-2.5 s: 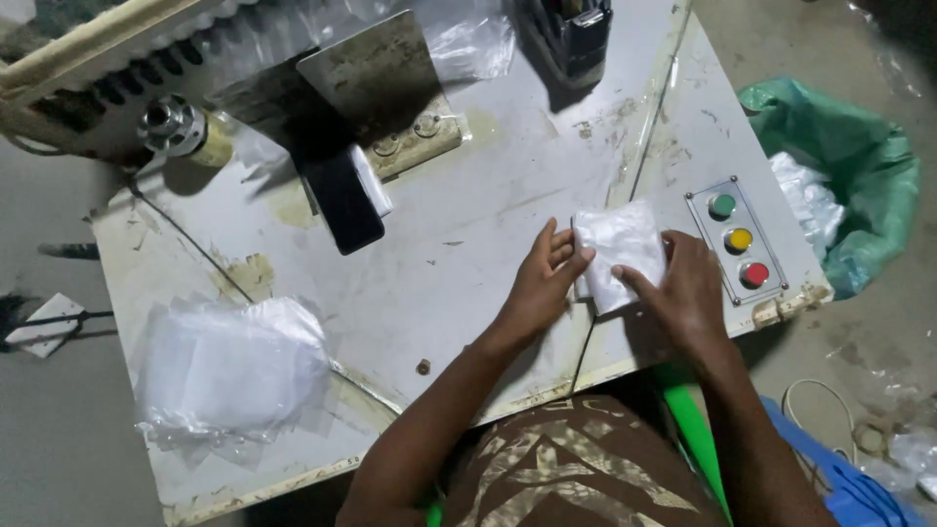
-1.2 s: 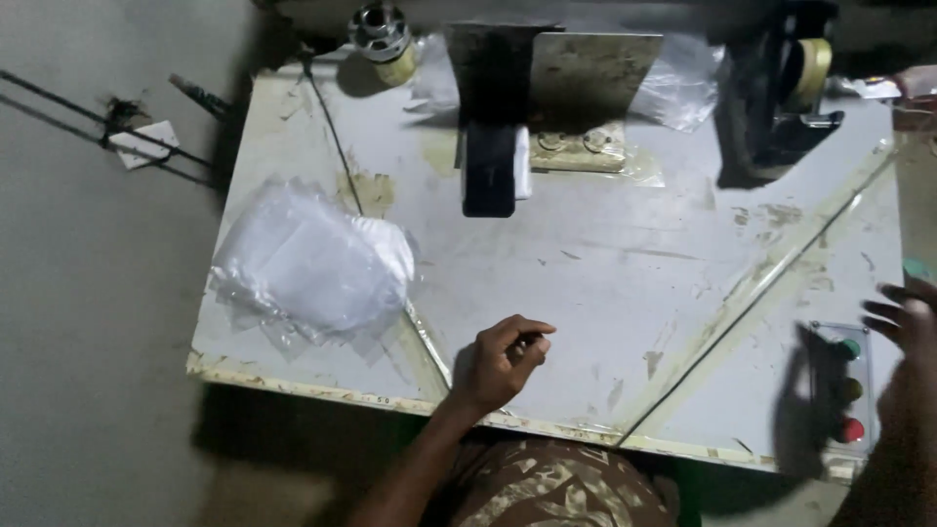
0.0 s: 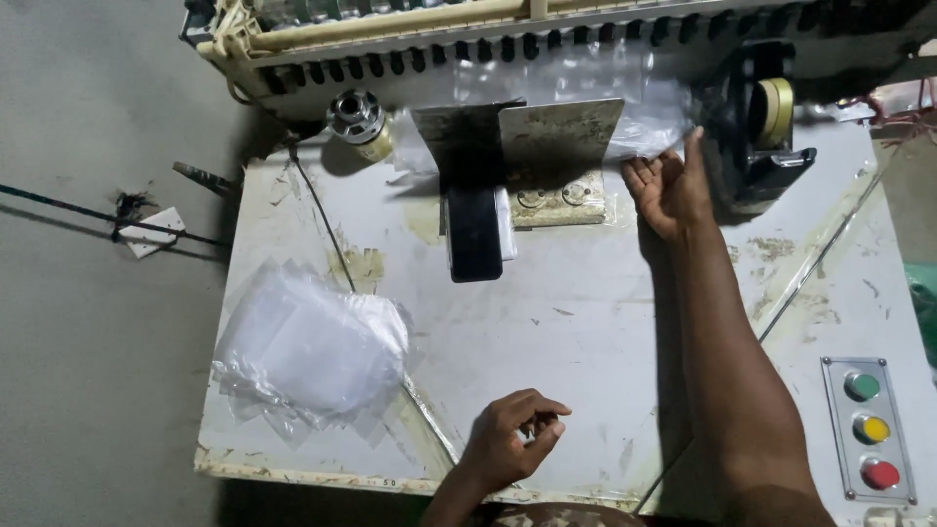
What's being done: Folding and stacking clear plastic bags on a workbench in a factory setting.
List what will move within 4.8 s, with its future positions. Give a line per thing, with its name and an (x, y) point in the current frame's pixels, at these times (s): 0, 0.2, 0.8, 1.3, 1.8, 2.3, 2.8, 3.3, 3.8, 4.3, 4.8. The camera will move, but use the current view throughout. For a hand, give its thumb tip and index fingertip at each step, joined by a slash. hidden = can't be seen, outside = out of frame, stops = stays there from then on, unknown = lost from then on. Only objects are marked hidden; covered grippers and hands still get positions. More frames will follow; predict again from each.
bundle of clear plastic bags: (644, 123) (644, 123) (644, 123) (633, 110) (705, 180) (641, 362) (518, 429) (442, 387) (568, 401) (606, 359) outside
bundle of clear plastic bags: hidden hidden hidden hidden (707, 182) (644, 368) (609, 454) (711, 384) (697, 354) stops
crumpled transparent plastic bag: hidden hidden hidden hidden hidden hidden hidden hidden (767, 310) (839, 348) (839, 348)
left hand: (559, 423)/(567, 414) (560, 427)/(568, 418) (563, 431)/(571, 422) (562, 431)/(570, 419) (671, 329)/(636, 280) (619, 403)/(620, 412) (491, 447)/(481, 446) (443, 362)/(455, 350) (555, 395)/(555, 386) (593, 397)/(547, 344) outside
right hand: (702, 129)/(646, 127) (702, 131)/(647, 128) (701, 130)/(648, 131) (615, 100)/(623, 101) (735, 220)/(735, 211) (756, 427)/(756, 367) (574, 432)/(564, 391) (718, 357)/(715, 328) (734, 373)/(773, 301) (619, 378)/(647, 386) outside

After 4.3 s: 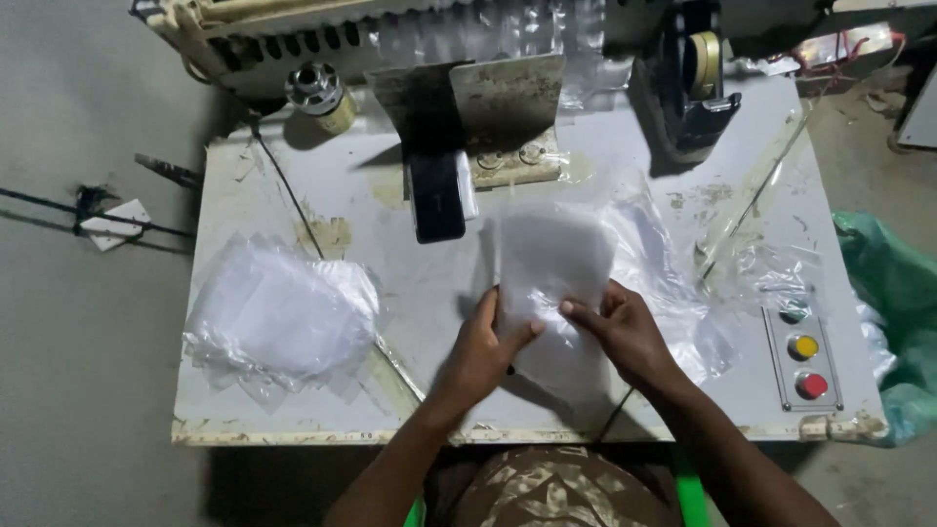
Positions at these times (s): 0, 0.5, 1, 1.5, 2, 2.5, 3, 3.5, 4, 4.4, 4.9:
bundle of clear plastic bags: (553, 293) (556, 458) (525, 461) (543, 334) (592, 325) (515, 366) (533, 329) (519, 281) (526, 344) (518, 348) (528, 357)
single clear wrapper bag: hidden hidden hidden hidden (262, 317) (360, 334) (483, 280) (516, 275) (527, 344) (518, 345) (530, 342)
left hand: (538, 320)/(500, 284) (516, 473)/(532, 468) (493, 477)/(503, 425) (500, 338)/(480, 291) (322, 325)/(309, 318) (399, 352)/(411, 351) (459, 354)/(481, 288) (538, 356)/(545, 341) (520, 360)/(501, 313) (525, 367)/(511, 319) (525, 361)/(494, 311)
right hand: (566, 309)/(592, 316) (580, 462)/(556, 449) (564, 437)/(525, 443) (573, 354)/(569, 347) (583, 344)/(584, 327) (519, 368)/(523, 366) (565, 331)/(549, 314) (556, 326)/(541, 315) (558, 325)/(549, 328) (512, 394)/(513, 335) (548, 367)/(539, 326)

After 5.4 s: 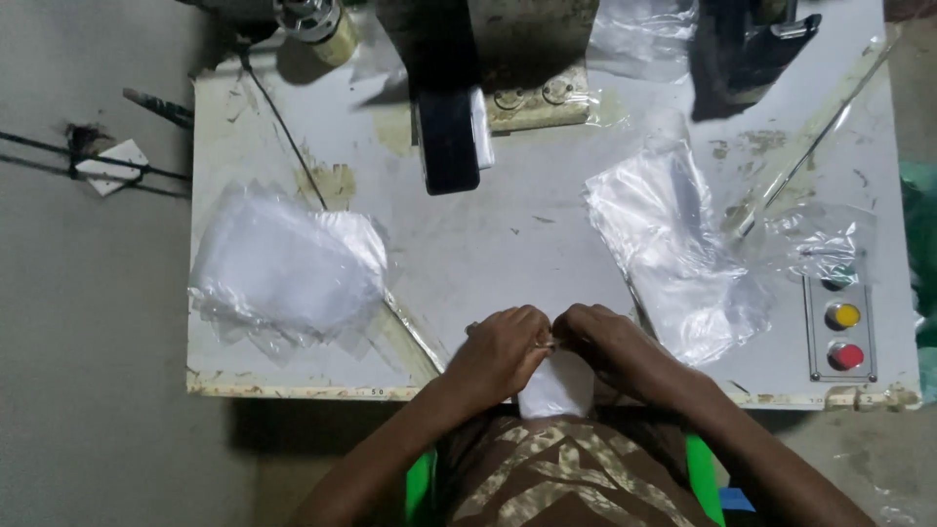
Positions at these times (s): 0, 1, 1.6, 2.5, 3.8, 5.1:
bundle of clear plastic bags: (556, 381) (554, 292) (590, 288) (754, 283) stops
bundle of clear plastic bags: (674, 256) (674, 256) (674, 256) (693, 251) (561, 428) (669, 246)
single clear wrapper bag: (556, 378) (554, 292) (590, 288) (754, 283) stops
left hand: (544, 347)/(543, 336) (548, 333)/(565, 305) (604, 330)/(618, 319) (619, 261)/(606, 248) (504, 430)/(525, 439) (314, 296)/(321, 294)
right hand: (564, 348)/(563, 341) outside/(785, 21) (629, 309)/(644, 299) (688, 255)/(730, 247) (589, 441)/(543, 418) (657, 271)/(662, 250)

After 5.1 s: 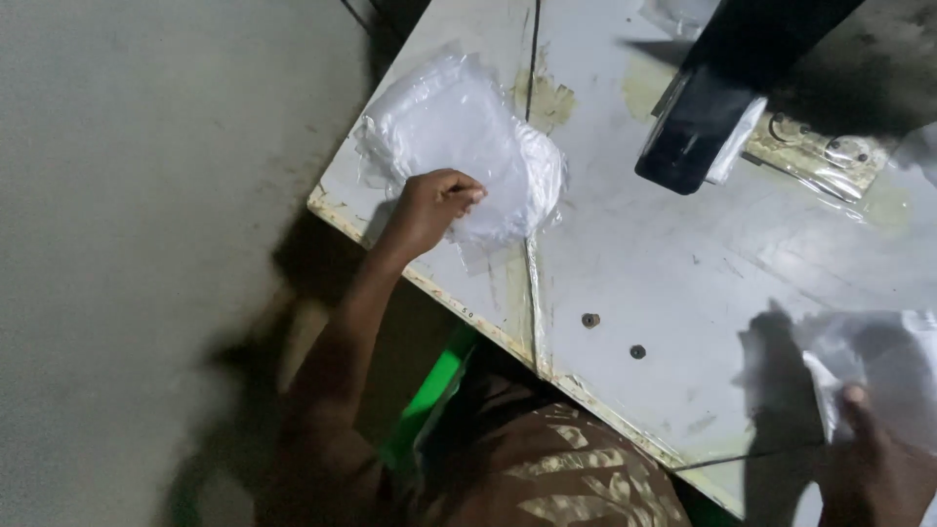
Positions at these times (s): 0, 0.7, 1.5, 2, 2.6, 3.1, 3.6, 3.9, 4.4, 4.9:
bundle of clear plastic bags: (871, 373) (733, 378) (710, 370) (714, 365) (693, 368) (664, 415) (758, 371) (745, 340) (761, 359) (815, 374)
single clear wrapper bag: (461, 154) (732, 288) (711, 374) (714, 360) (701, 358) (659, 411) (746, 366) (736, 336) (751, 355) (802, 369)
left hand: (483, 196)/(486, 197) (688, 341)/(692, 310) (727, 422)/(757, 393) (696, 369)/(714, 304) (669, 368)/(685, 301) (667, 382)/(679, 366) (767, 337)/(795, 333) (678, 338)/(756, 341) (711, 387)/(766, 384) (804, 412)/(844, 421)
right hand: (837, 387)/(853, 370) (764, 399)/(760, 374) (736, 383)/(704, 403) (744, 383)/(779, 342) (693, 384)/(720, 347) (682, 398)/(685, 388) (816, 345)/(827, 322) outside outside (805, 429)/(815, 432)

